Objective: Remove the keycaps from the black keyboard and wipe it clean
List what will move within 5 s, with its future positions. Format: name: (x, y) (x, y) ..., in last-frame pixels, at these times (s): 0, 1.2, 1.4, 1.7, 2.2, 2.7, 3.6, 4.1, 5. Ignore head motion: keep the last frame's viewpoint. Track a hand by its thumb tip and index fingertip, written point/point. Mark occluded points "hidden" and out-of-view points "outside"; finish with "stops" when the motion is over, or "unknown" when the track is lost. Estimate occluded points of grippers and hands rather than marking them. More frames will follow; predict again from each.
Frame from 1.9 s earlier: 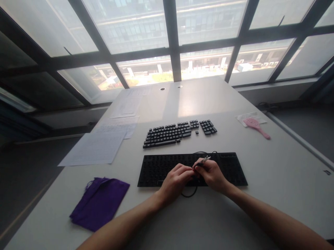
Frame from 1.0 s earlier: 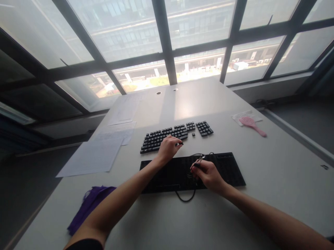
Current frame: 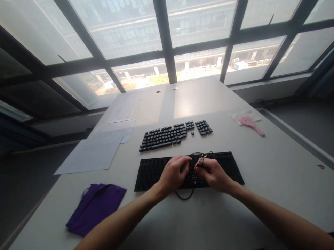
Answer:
wire keycap puller: (200, 164) (200, 168) (201, 168) (201, 167) (204, 161) (202, 161) (201, 162) (200, 163) (205, 157)
black keycap: hidden hidden hidden (193, 176) (194, 175) (183, 154) (180, 140) (178, 140) (180, 139)
left hand: (187, 164)/(192, 162) (196, 185)/(195, 180) (195, 181)/(195, 175) (191, 181)/(193, 168) (194, 179)/(198, 173) (186, 157)/(184, 154) (181, 142)/(180, 139) (179, 142)/(179, 140) (183, 141)/(183, 140)
right hand: (195, 168)/(198, 174) (195, 173)/(195, 178) (196, 172)/(194, 177) (197, 171)/(195, 175) (198, 165)/(197, 170) (196, 166)/(196, 170) (196, 167)/(196, 171) (196, 167)/(197, 172) (202, 157)/(200, 164)

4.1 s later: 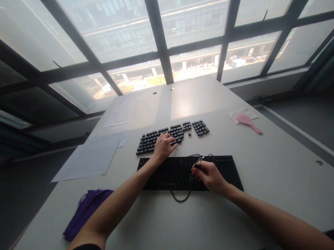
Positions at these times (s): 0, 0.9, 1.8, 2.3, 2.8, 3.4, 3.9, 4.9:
wire keycap puller: (197, 165) (202, 158) (200, 168) (195, 183) (200, 178) (209, 169) (206, 173) (205, 172)
left hand: (177, 144)/(176, 142) (180, 142)/(180, 141) (188, 168)/(191, 167) (191, 179)/(195, 181) (192, 186)/(197, 182) (202, 189)/(196, 185) (199, 184)/(196, 179) (197, 183)/(199, 172)
right hand: (193, 169)/(194, 174) (198, 159)/(197, 166) (197, 173)/(202, 179) (197, 188)/(199, 193) (198, 183)/(200, 188) (202, 177)/(202, 183) (201, 178)/(199, 182) (200, 175)/(199, 180)

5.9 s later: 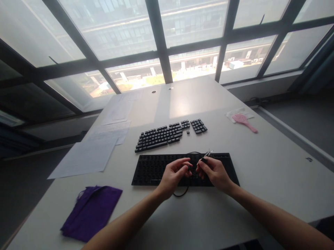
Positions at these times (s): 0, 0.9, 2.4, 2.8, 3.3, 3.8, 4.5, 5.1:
wire keycap puller: (204, 160) (207, 158) (203, 176) (207, 169) (213, 166) (215, 163) (215, 157) (217, 156)
black keycap: (189, 169) (182, 137) stops
black keycap: hidden hidden hidden hidden hidden (204, 169) (191, 148) (188, 134)
left hand: (189, 167)/(190, 162) (185, 139)/(184, 139) (199, 170)/(202, 172) (200, 179)/(205, 172) (205, 179)/(204, 174) (203, 174)/(205, 166) (192, 149)/(192, 147) (189, 137)/(189, 134)
right hand: (199, 163)/(199, 168) (203, 160)/(202, 166) (202, 181)/(203, 187) (204, 173)/(206, 178) (207, 169)/(204, 173) (208, 166)/(205, 169) (211, 159)/(208, 163) (212, 158)/(210, 162)

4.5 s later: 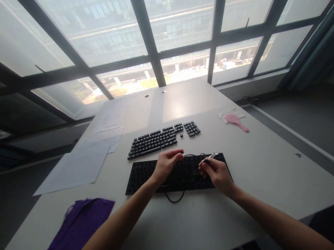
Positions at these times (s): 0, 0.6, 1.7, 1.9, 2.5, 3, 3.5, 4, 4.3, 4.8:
wire keycap puller: (207, 160) (209, 159) (206, 168) (203, 178) (212, 169) (211, 169) (212, 164) stops
black keycap: (182, 153) (181, 138) stops
black keycap: hidden hidden hidden hidden hidden (202, 178) (198, 166) (183, 138) stops
left hand: (183, 154)/(184, 151) (182, 140)/(182, 138) (196, 179)/(202, 178) (197, 181)/(202, 180) (207, 187)/(206, 184) (205, 186)/(203, 178) (198, 167)/(199, 163) (185, 139)/(184, 139) (185, 139)/(183, 138) (181, 140)/(180, 139)
right hand: (203, 163)/(201, 167) (204, 162)/(202, 165) (202, 175)/(207, 182) (203, 182)/(205, 189) (207, 175)/(205, 181) (205, 175)/(204, 180) (208, 166)/(205, 171) stops

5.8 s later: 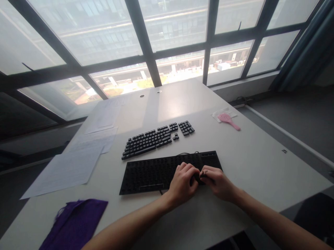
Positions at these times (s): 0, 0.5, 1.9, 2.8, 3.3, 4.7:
wire keycap puller: (204, 174) (212, 167) (213, 159) (228, 135) (222, 135) (222, 136)
left hand: (194, 180)/(200, 177) (204, 181)/(201, 177) (182, 137)/(180, 137) (152, 142)/(154, 141) (115, 177)/(120, 174) (109, 186)/(114, 179)
right hand: (202, 177)/(202, 184) (206, 170)/(204, 176) (207, 164)/(205, 168) (224, 137)/(221, 132) (226, 134)/(216, 130) (209, 144)/(210, 142)

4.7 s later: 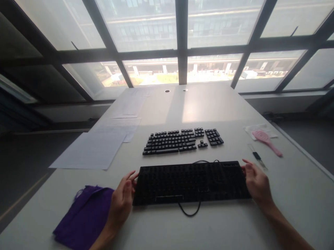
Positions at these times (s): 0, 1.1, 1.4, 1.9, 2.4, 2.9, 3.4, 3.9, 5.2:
black keyboard base: (192, 183) (191, 184) (192, 184) (198, 189) stops
purple cloth: (85, 217) (85, 217) (85, 217) (85, 217) (93, 214) (122, 204) (128, 196) (140, 198) (147, 197)
left hand: (131, 181)/(135, 173) (136, 187)/(140, 176) (135, 188)/(139, 177) (121, 194)/(126, 183) (106, 204)/(108, 190) (120, 190)/(129, 177) (151, 195)/(155, 174) (147, 195)/(149, 175) (143, 206)/(147, 196)
right hand: (246, 164)/(242, 160) (249, 167)/(243, 165) (251, 169)/(245, 165) (252, 170)/(246, 164) (255, 175)/(251, 163) (168, 201)/(161, 193) (149, 197)/(142, 183) (153, 192)/(150, 192) (155, 204)/(152, 199)

